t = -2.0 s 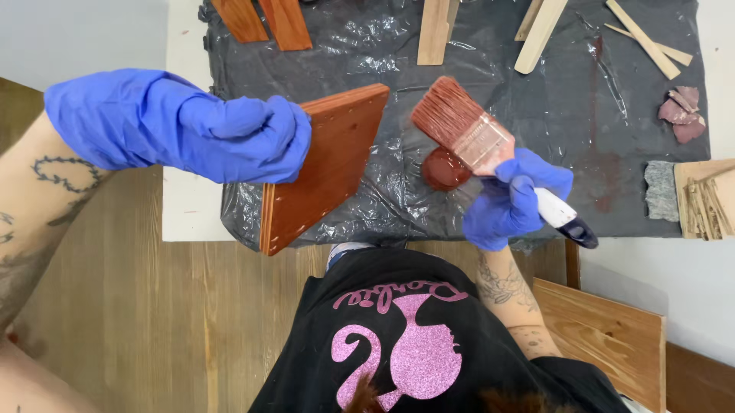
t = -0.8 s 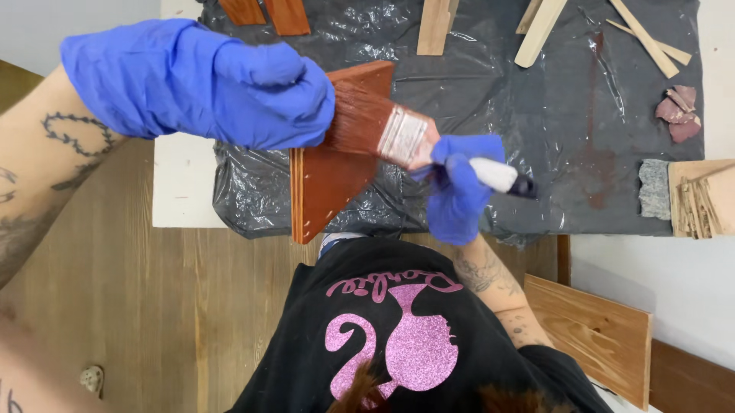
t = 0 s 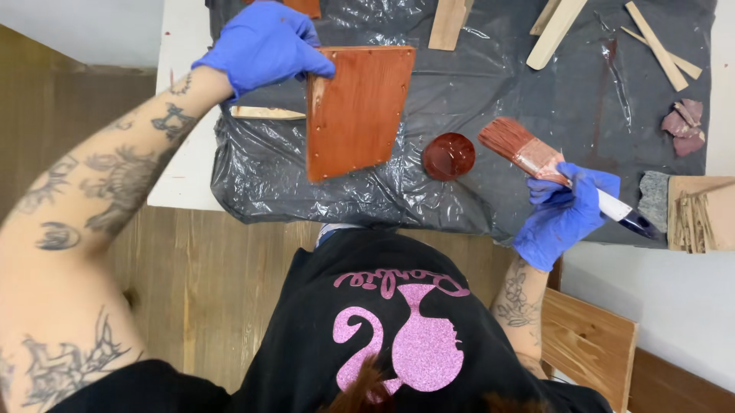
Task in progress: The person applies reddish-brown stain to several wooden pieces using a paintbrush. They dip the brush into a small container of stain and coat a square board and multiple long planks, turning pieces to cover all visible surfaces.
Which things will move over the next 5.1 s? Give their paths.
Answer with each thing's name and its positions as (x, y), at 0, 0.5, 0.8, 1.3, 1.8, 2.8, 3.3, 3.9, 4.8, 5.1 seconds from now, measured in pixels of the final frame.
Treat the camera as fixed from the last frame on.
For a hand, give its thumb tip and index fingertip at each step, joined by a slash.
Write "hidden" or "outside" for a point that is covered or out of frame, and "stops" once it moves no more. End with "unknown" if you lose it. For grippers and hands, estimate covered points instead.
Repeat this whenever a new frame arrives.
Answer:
square stained wooden board: (357, 110) (377, 79) (357, 42) outside (277, 35) (383, 85) (364, 71) outside (515, 23) (501, 31)
paintbrush: (559, 174) (604, 193) (594, 196) (581, 197) (555, 198) (578, 222) (500, 240) (461, 229) (467, 217) (508, 205)
left hand: (330, 70)/(311, 67) (309, 109)/(319, 104) (318, 97)/(329, 88) (313, 38)/(331, 14) (280, 65)/(281, 41) (333, 102)/(343, 83) (326, 95)/(335, 80) (318, 73)/(322, 59) (409, 108)/(403, 108) (411, 108)/(400, 110)
right hand: (577, 174)/(573, 177) (638, 212)/(623, 206) (631, 212)/(610, 201) (610, 215)/(594, 204) (569, 215)/(577, 189) (593, 287)/(594, 262) (514, 284)/(513, 246) (465, 236)/(456, 222) (465, 240)/(466, 218) (500, 217)/(501, 196)

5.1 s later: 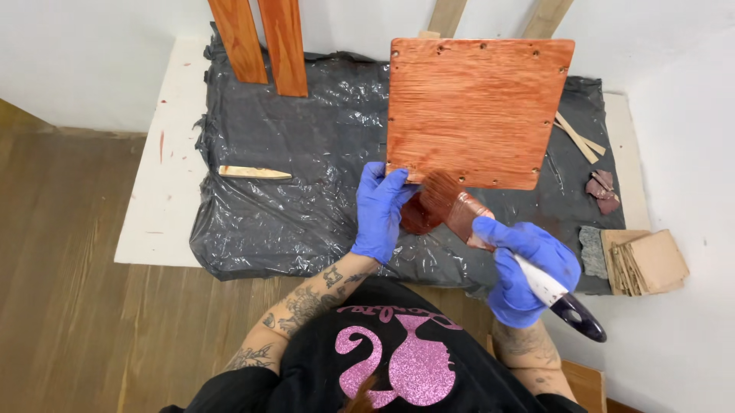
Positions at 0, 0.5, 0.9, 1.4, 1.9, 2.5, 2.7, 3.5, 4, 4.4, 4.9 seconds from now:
square stained wooden board: (473, 112) (455, 108) (419, 105) (400, 98) (279, 101) (316, 79) (337, 61) (387, 81) (372, 93) (381, 86) (371, 83)
paintbrush: (496, 239) (488, 212) (534, 200) (564, 217) (551, 226) (544, 219) (540, 215) (557, 239) (553, 242) (552, 230) (551, 231)
left hand: (405, 166)/(395, 169) (398, 166)/(388, 171) (364, 158)/(359, 160) (333, 149)/(343, 139) (321, 145)/(341, 136) (294, 127)/(310, 112) (286, 97)/(297, 89) (359, 33)/(335, 35) (349, 81)/(327, 85) (320, 114)/(329, 104) (258, 129)/(273, 135)
right hand: (491, 248)/(489, 233) (489, 216)/(492, 200) (536, 195)/(541, 188) (571, 221)/(570, 214) (556, 230)/(557, 221) (547, 222)/(547, 212) (544, 215)/(542, 205) (557, 240)/(561, 229) (553, 246)/(556, 233) (551, 236)/(555, 220) (549, 238)/(556, 221)

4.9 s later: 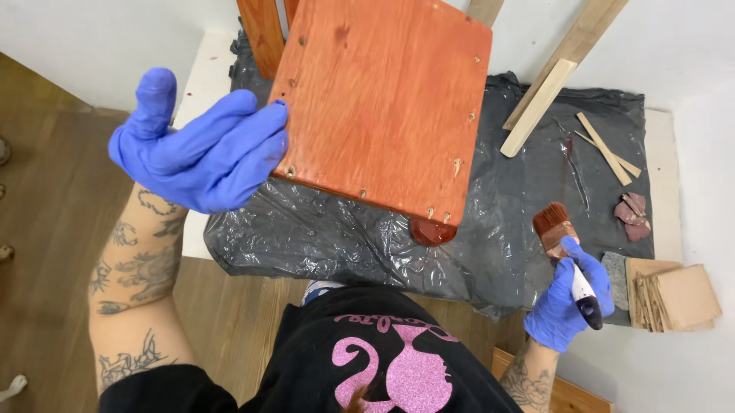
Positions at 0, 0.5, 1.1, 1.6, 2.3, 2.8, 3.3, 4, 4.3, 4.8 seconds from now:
square stained wooden board: (379, 103) (409, 60) (387, 58) (388, 68) (306, 78) (318, 90) (313, 86) stops
paintbrush: (567, 256) (558, 254) (530, 247) (492, 196) (478, 186) (472, 190) (481, 193) (293, 89) (282, 50) (286, 57)
left hand: (264, 139)/(276, 149) (367, 24)/(358, 24) (373, 33)/(366, 23) (373, 41)/(367, 36) (273, 50)/(272, 44) (291, 62)/(289, 55) (250, 60)/(254, 53) (298, 207)/(300, 207) (297, 203)/(301, 202) (300, 208)/(305, 208)
right hand: (564, 263)/(573, 246) (557, 260)/(564, 244) (540, 232)/(525, 232) (496, 185)/(487, 184) (480, 178)/(477, 169) (475, 182)/(476, 172) (484, 183)/(481, 195) (295, 104)/(286, 92) (281, 58)/(273, 53) (287, 73)/(277, 62)

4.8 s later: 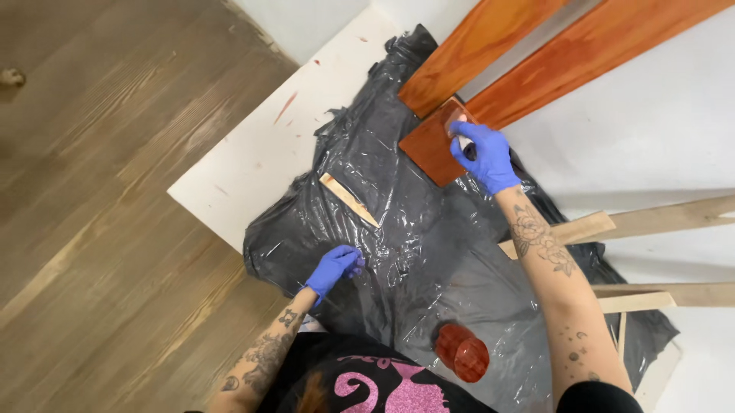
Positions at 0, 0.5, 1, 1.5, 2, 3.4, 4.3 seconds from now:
paintbrush: (461, 131) (448, 136) (456, 126) (467, 123) (540, 215) outside outside
left hand: (357, 252)/(361, 253) (364, 262)/(366, 258) (365, 254)/(366, 253) (362, 252)/(361, 251) (371, 248)/(368, 243) (491, 343)/(485, 269) (481, 304)/(490, 307)
right hand: (449, 144)/(448, 128) (445, 150)/(439, 136) (456, 143)/(450, 128) (467, 139)/(462, 123) (535, 236)/(534, 217) outside outside

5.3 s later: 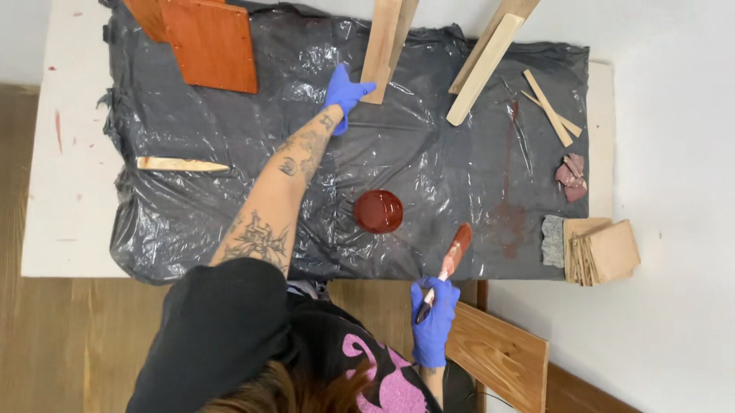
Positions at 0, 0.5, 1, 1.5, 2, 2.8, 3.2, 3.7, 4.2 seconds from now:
paintbrush: (446, 268) (470, 293) (452, 263) (396, 231) (392, 208) (394, 213) (380, 223) (384, 228) (400, 230)
notched wooden plank: (380, 48) (386, 42) (323, 120) (281, 180) (273, 204) (299, 172) (291, 192) (278, 208) (304, 209)
left hand: (374, 85)/(348, 65) (369, 92)/(370, 87) (287, 139)/(287, 138) (257, 218)/(260, 203) (247, 256)/(254, 233) (288, 243)/(284, 207) (292, 247)/(287, 222) (282, 255)/(278, 232) (296, 246)/(296, 226)
right hand: (415, 286)/(419, 287) (441, 300)/(448, 302) (445, 278)/(451, 260) (404, 231)/(397, 224) (387, 198)/(387, 200) (397, 209)/(393, 205) (383, 236)/(374, 227) (385, 242)/(378, 233) (424, 237)/(414, 224)

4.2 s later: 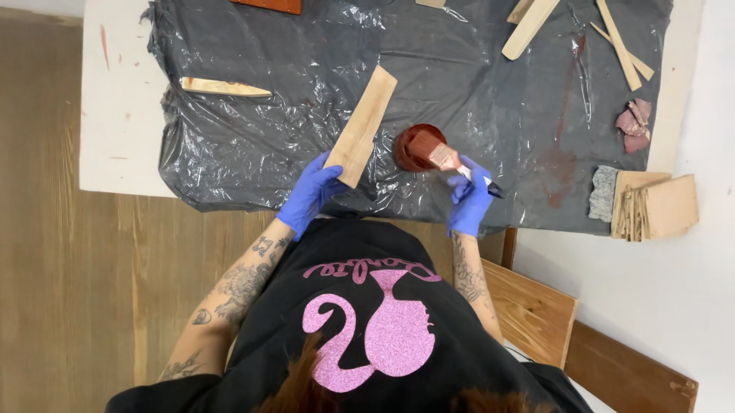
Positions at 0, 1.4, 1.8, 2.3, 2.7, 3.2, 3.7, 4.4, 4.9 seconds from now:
paintbrush: (451, 162) (440, 149) (465, 128) (473, 138) (465, 129) (529, 122) (484, 132) (479, 134) (512, 123)
notched wooden plank: (361, 126) (393, 109) (386, 114) (386, 112) (405, 104) (410, 100) (405, 101) (390, 95) (391, 93)
left hand: (347, 169)/(345, 150) (343, 149)/(344, 136) (336, 143)/(340, 134) (331, 134)/(342, 136) (337, 154)/(344, 141) (337, 147)/(338, 129) (334, 152)/(334, 132) (322, 152)/(319, 133) (318, 149)/(318, 130)
right hand: (476, 170)/(467, 156) (461, 142)/(466, 140) (482, 121)/(484, 121) (500, 131)/(506, 132) (496, 124)/(499, 126) (566, 148)/(555, 139) (516, 154)/(521, 148) (509, 157)/(515, 150) (534, 155)/(542, 151)

